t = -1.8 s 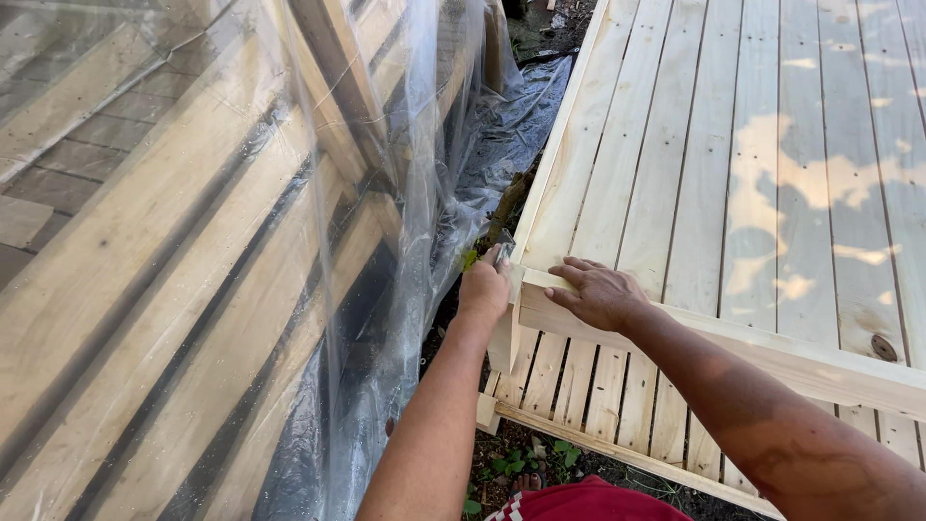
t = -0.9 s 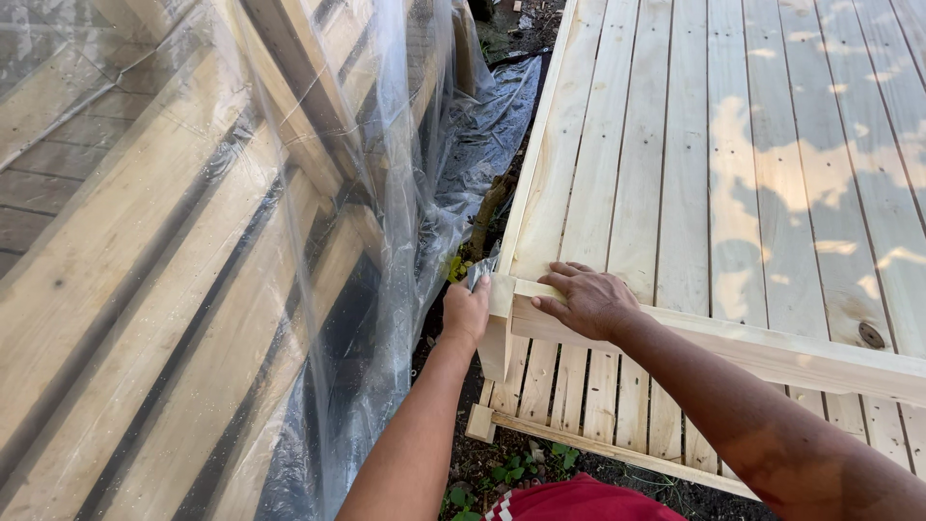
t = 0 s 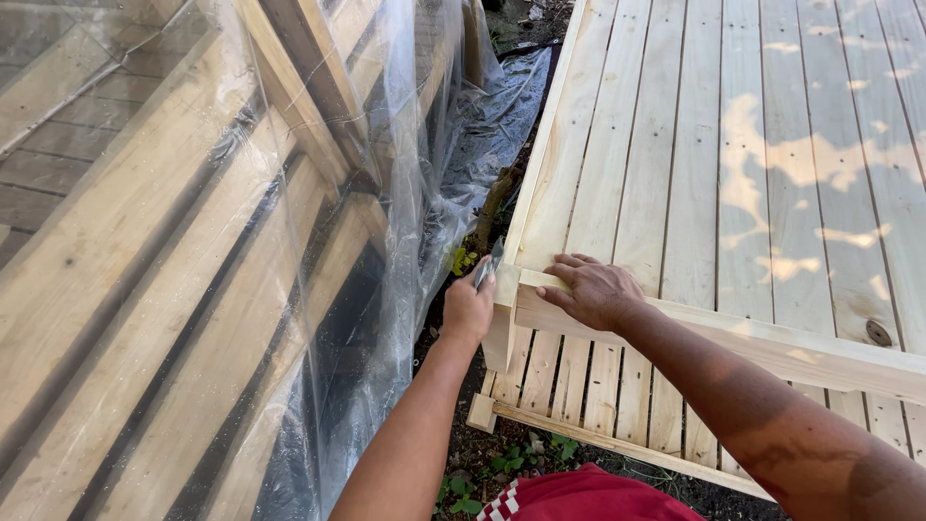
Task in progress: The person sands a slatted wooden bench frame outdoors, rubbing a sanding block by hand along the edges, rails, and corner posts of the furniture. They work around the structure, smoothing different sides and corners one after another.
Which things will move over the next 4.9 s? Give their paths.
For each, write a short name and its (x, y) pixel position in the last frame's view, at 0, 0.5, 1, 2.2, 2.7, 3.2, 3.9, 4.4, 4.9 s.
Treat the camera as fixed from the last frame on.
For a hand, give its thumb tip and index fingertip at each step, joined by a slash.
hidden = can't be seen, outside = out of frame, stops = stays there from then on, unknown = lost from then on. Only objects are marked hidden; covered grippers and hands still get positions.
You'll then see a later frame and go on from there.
dark gray sandpaper sheet: (488, 268) (492, 259) (499, 255) (477, 304) (474, 314) (481, 304) (487, 265) (495, 265) (503, 258)
left hand: (492, 270)/(487, 260) (494, 272)/(489, 253) (498, 270)/(492, 250) (512, 315)/(511, 281) (508, 325)/(506, 291) (498, 312)/(493, 287) (496, 261)/(493, 270) (500, 266)/(498, 258) (505, 265)/(500, 249)
right hand: (536, 290)/(551, 271) (535, 290)/(552, 273) (534, 290)/(551, 274) (555, 276)/(558, 285) (547, 281)/(555, 289) (548, 280)/(556, 290) (554, 278)/(564, 293) (557, 276)/(569, 292) (559, 274)/(571, 289)

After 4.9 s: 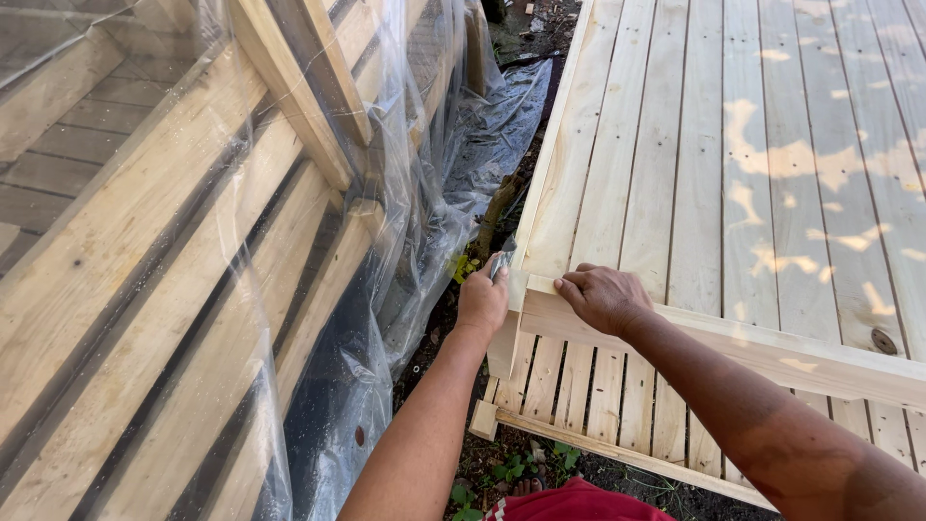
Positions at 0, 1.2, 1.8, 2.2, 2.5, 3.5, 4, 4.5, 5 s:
dark gray sandpaper sheet: (502, 260) (485, 305) (484, 277) (470, 321) (445, 315) (467, 316) (456, 314) (441, 307) (431, 306)
left hand: (504, 268)/(499, 252) (530, 311)/(528, 280) (516, 276)/(513, 255) (515, 314)/(501, 282) (483, 292)/(458, 277) (480, 310)/(438, 314) (465, 312)/(426, 312) (452, 303)/(422, 296) (456, 313)/(427, 307)
right hand: (557, 277)/(569, 292) (557, 281)/(566, 295) (556, 280)/(565, 293) (548, 288)/(552, 294) (530, 295)/(531, 290) (481, 291)/(447, 273) (483, 285)/(450, 273) stops

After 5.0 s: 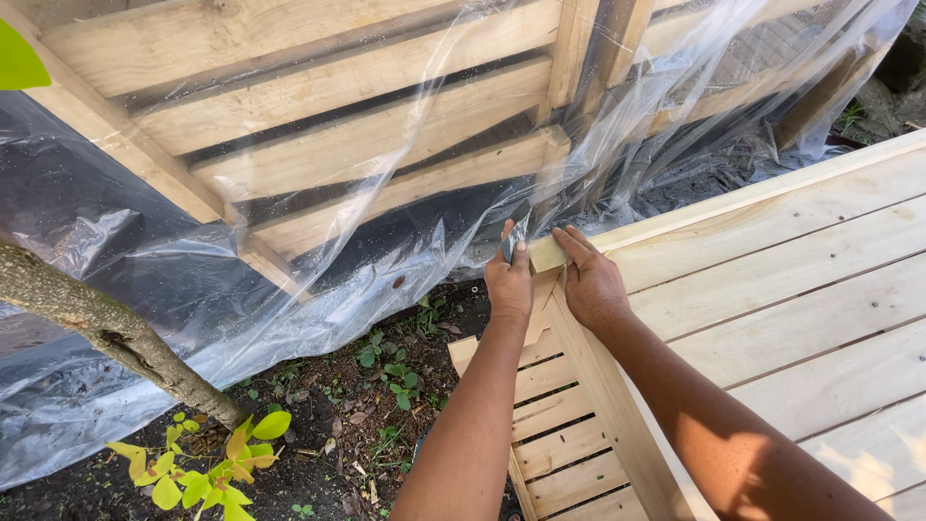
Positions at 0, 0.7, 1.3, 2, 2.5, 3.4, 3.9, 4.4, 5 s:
dark gray sandpaper sheet: (515, 240) (525, 260) (515, 235) (528, 259) (515, 252) (515, 256) (522, 250) (563, 251) (579, 274)
left hand: (525, 262)/(513, 239) (542, 270)/(536, 240) (525, 248)/(513, 229) (539, 262)/(509, 230) (532, 269)/(522, 261) (530, 254)/(528, 251) (560, 273)/(565, 238) (579, 245)/(571, 231) (571, 275)/(573, 292)
right hand: (573, 260)/(556, 229) (574, 259)/(557, 230) (576, 262)/(559, 229) (579, 262)/(560, 229) (580, 260)/(570, 228) (585, 252)/(583, 223) (611, 237)/(616, 214) (591, 252)/(600, 231) (613, 266)/(615, 276)

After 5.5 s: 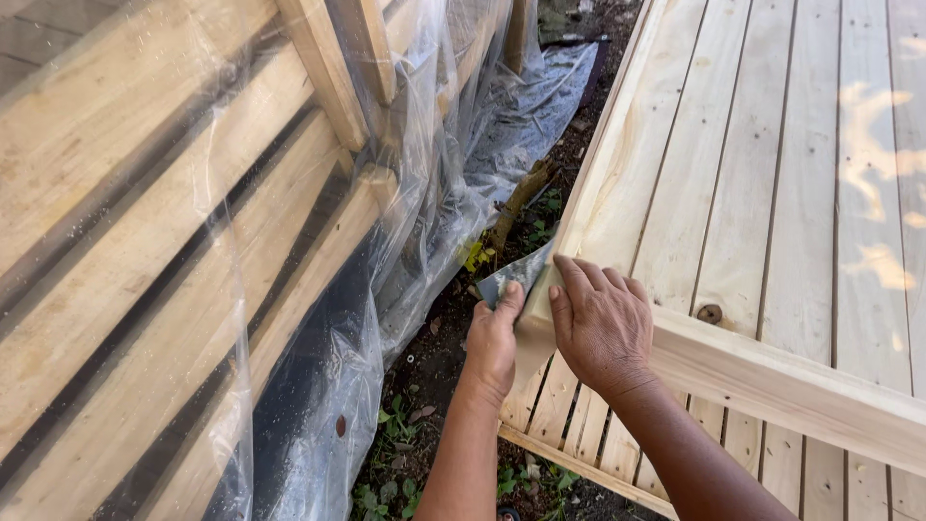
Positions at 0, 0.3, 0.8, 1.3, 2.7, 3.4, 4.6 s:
dark gray sandpaper sheet: (514, 281) (501, 294) (500, 311) (489, 351) (487, 324) (481, 347) (497, 284)
left hand: (508, 292)/(513, 304) (499, 308)/(508, 315) (498, 325)/(498, 335) (495, 342)/(508, 351) (499, 320)/(511, 324) (485, 335)/(500, 350) (496, 298)/(498, 312)
right hand: (556, 281)/(563, 251) (551, 278)/(558, 242) (553, 279)/(561, 246) (547, 283)/(563, 244) (538, 298)/(543, 264) (543, 278)/(538, 271) (557, 266)/(552, 265)

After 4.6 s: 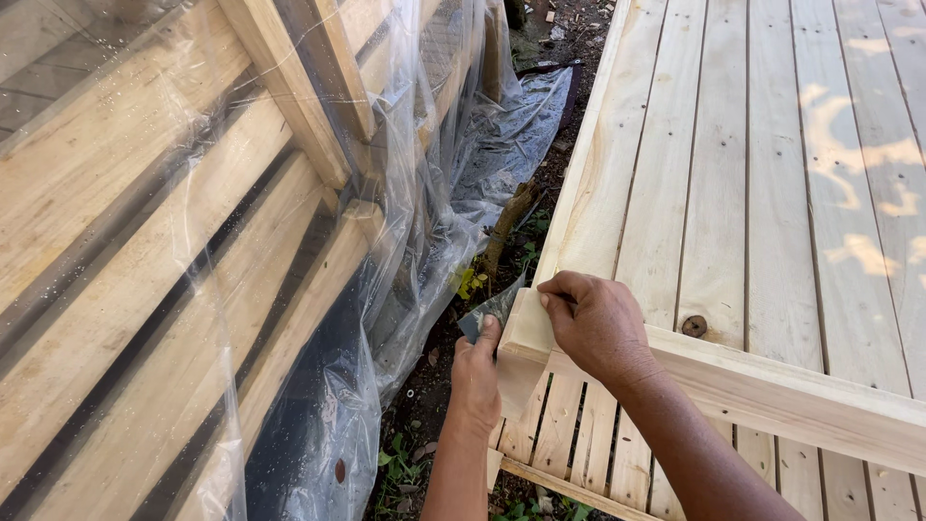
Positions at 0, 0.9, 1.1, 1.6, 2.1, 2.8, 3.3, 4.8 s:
dark gray sandpaper sheet: (489, 313) (509, 279) (482, 354) (476, 369) hidden hidden (524, 311) (831, 379)
left hand: (489, 327)/(494, 340) (507, 280)/(512, 293) (483, 363)/(495, 364) (474, 368)/(487, 372) (513, 361)/(529, 358) (519, 373)/(528, 377) (551, 343)/(555, 304) (619, 299)/(605, 278)
right hand: (543, 292)/(539, 291) (553, 295)/(553, 298) (553, 295)/(553, 301) (549, 297)/(554, 302) (554, 298)/(558, 312) (561, 300)/(564, 314) (653, 292)/(628, 272) (755, 420)/(776, 373)

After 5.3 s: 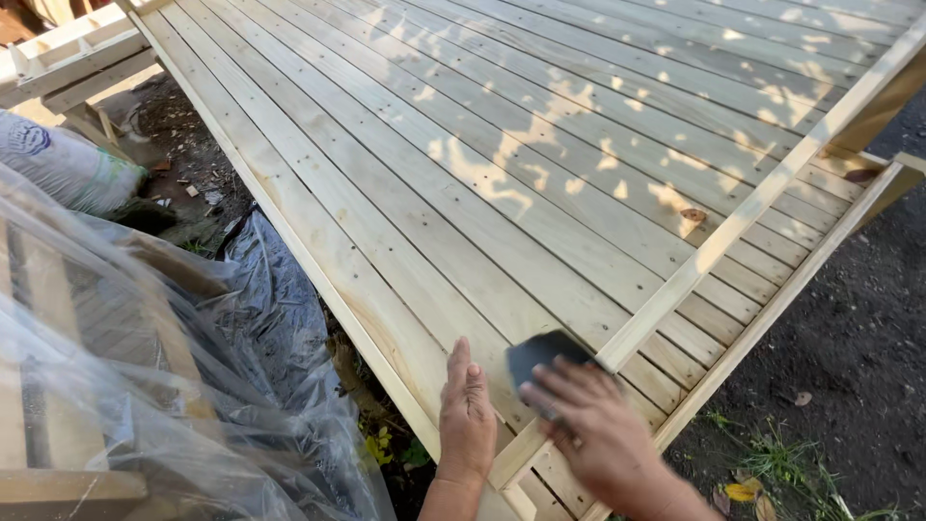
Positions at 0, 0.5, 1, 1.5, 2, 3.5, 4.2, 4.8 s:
dark gray sandpaper sheet: (553, 365) (563, 366) (626, 314) (674, 310) (701, 355) (686, 328) (669, 310) (647, 341)
left hand: (476, 359)/(465, 336) (493, 374)/(481, 336) (510, 369)/(526, 372) (600, 364)/(600, 368) (604, 375)/(611, 377) (623, 367)/(628, 362) (612, 329)/(615, 327) (548, 405)/(551, 403)
right hand: (539, 422)/(529, 386) (552, 415)/(546, 382) (602, 344)/(602, 321) (640, 339)/(642, 304) (702, 346)/(667, 334) (649, 350)/(664, 319) (620, 350)/(627, 311) (606, 371)/(609, 347)

